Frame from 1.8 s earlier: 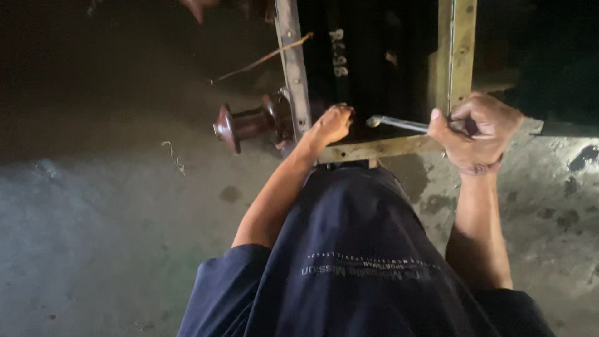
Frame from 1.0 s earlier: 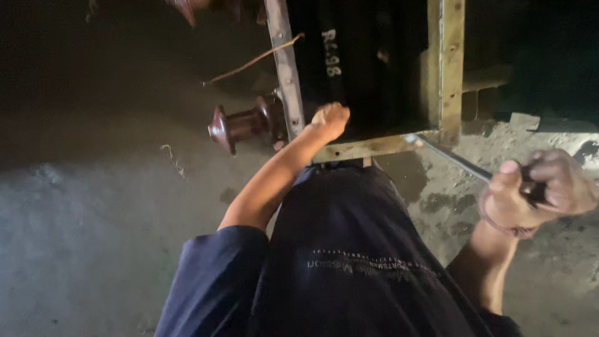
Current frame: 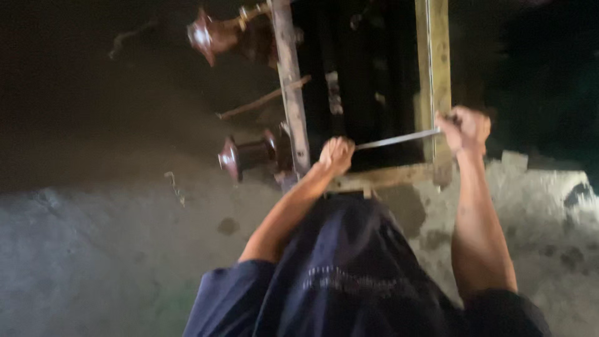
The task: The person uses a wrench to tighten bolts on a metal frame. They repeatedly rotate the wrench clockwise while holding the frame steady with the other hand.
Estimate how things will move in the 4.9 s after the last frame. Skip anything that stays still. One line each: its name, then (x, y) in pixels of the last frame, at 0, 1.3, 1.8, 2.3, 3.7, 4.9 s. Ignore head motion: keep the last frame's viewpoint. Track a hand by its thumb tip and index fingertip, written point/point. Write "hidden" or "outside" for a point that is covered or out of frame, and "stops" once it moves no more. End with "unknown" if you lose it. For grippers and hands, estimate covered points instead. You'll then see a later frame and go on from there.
long silver ring wrench: (398, 139) (334, 155) (354, 153) (353, 152) (368, 145) (398, 134)
right hand: (437, 109)/(442, 114) (318, 152)/(340, 154) (360, 147)/(371, 146) (356, 146)/(370, 150) (379, 126)/(390, 134) (429, 107)/(436, 111)

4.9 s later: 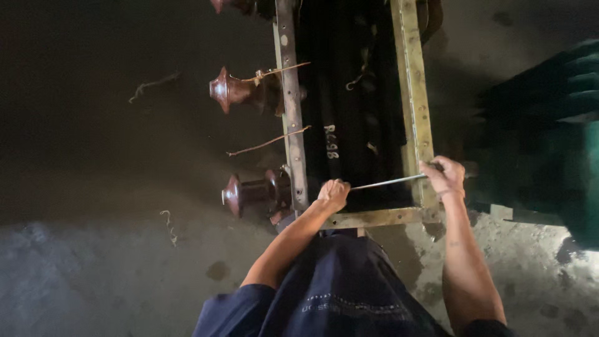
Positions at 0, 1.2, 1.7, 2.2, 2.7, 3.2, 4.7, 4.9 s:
long silver ring wrench: (391, 182) (327, 190) (358, 187) (391, 182) (361, 188) (349, 185) (350, 186) (325, 196)
right hand: (418, 158)/(425, 161) (328, 190)/(343, 188) (363, 172)/(379, 180) (419, 161)/(428, 167) (378, 167)/(394, 175) (345, 178)/(359, 184) (353, 178)/(367, 184) (326, 193)/(341, 191)

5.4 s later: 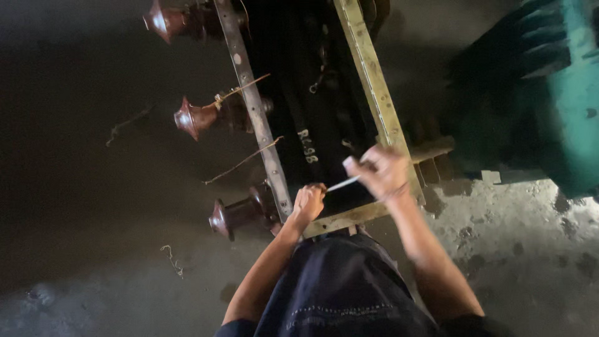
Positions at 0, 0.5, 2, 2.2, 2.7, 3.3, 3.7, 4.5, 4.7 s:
long silver ring wrench: (345, 183) (372, 175) (371, 173) (364, 170) (363, 171) (307, 208) (366, 172) (316, 211) (340, 197)
left hand: (323, 194)/(325, 191) (328, 192)/(330, 188) (326, 191)/(329, 187) (324, 191)/(327, 188) (327, 192)/(330, 188) (323, 198)/(327, 194) (329, 192)/(333, 184) (330, 203)/(330, 198) (330, 197)/(332, 194)
right hand: (347, 164)/(360, 169) (389, 153)/(394, 154) (386, 150)/(388, 151) (379, 148)/(388, 153) (372, 158)/(377, 155) (291, 206)/(310, 201) (375, 154)/(378, 152) (295, 211)/(316, 210) (339, 183)/(353, 184)

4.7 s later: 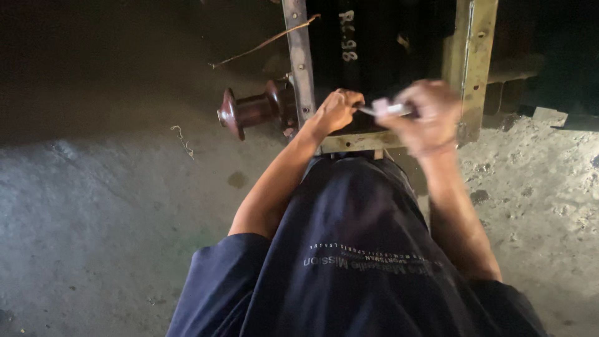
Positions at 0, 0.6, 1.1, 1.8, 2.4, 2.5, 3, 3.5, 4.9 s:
long silver ring wrench: (376, 110) (401, 101) (350, 123) (341, 115) (381, 102) (350, 113) (434, 85) (336, 113) (412, 98)
left hand: (360, 106)/(364, 103) (364, 100)/(367, 98) (356, 112)/(361, 104) (362, 113)/(360, 104) (360, 102)/(364, 99) (358, 107)/(363, 103) (365, 94)/(374, 85) (355, 95)/(361, 96) (363, 97)/(367, 94)
right hand: (385, 93)/(403, 98) (424, 83)/(438, 85) (354, 117)/(369, 111) (328, 112)/(347, 110) (386, 96)/(407, 103) (335, 115)/(361, 114) (485, 49)/(492, 55) (328, 118)/(348, 115) (438, 80)/(447, 97)

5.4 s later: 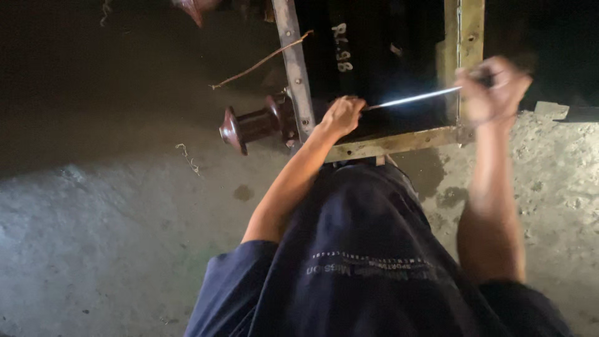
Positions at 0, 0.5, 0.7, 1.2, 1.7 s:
long silver ring wrench: (423, 96) (369, 116) (413, 117) (538, 192) (414, 126)
left hand: (362, 109)/(367, 104) (360, 113)/(361, 105) (367, 116)/(354, 113) (356, 116)/(352, 118) (350, 121)/(363, 105)
right hand: (443, 70)/(449, 72) (380, 107)/(397, 120) (444, 118)/(457, 132) (558, 203)/(567, 214) (454, 126)/(466, 126)

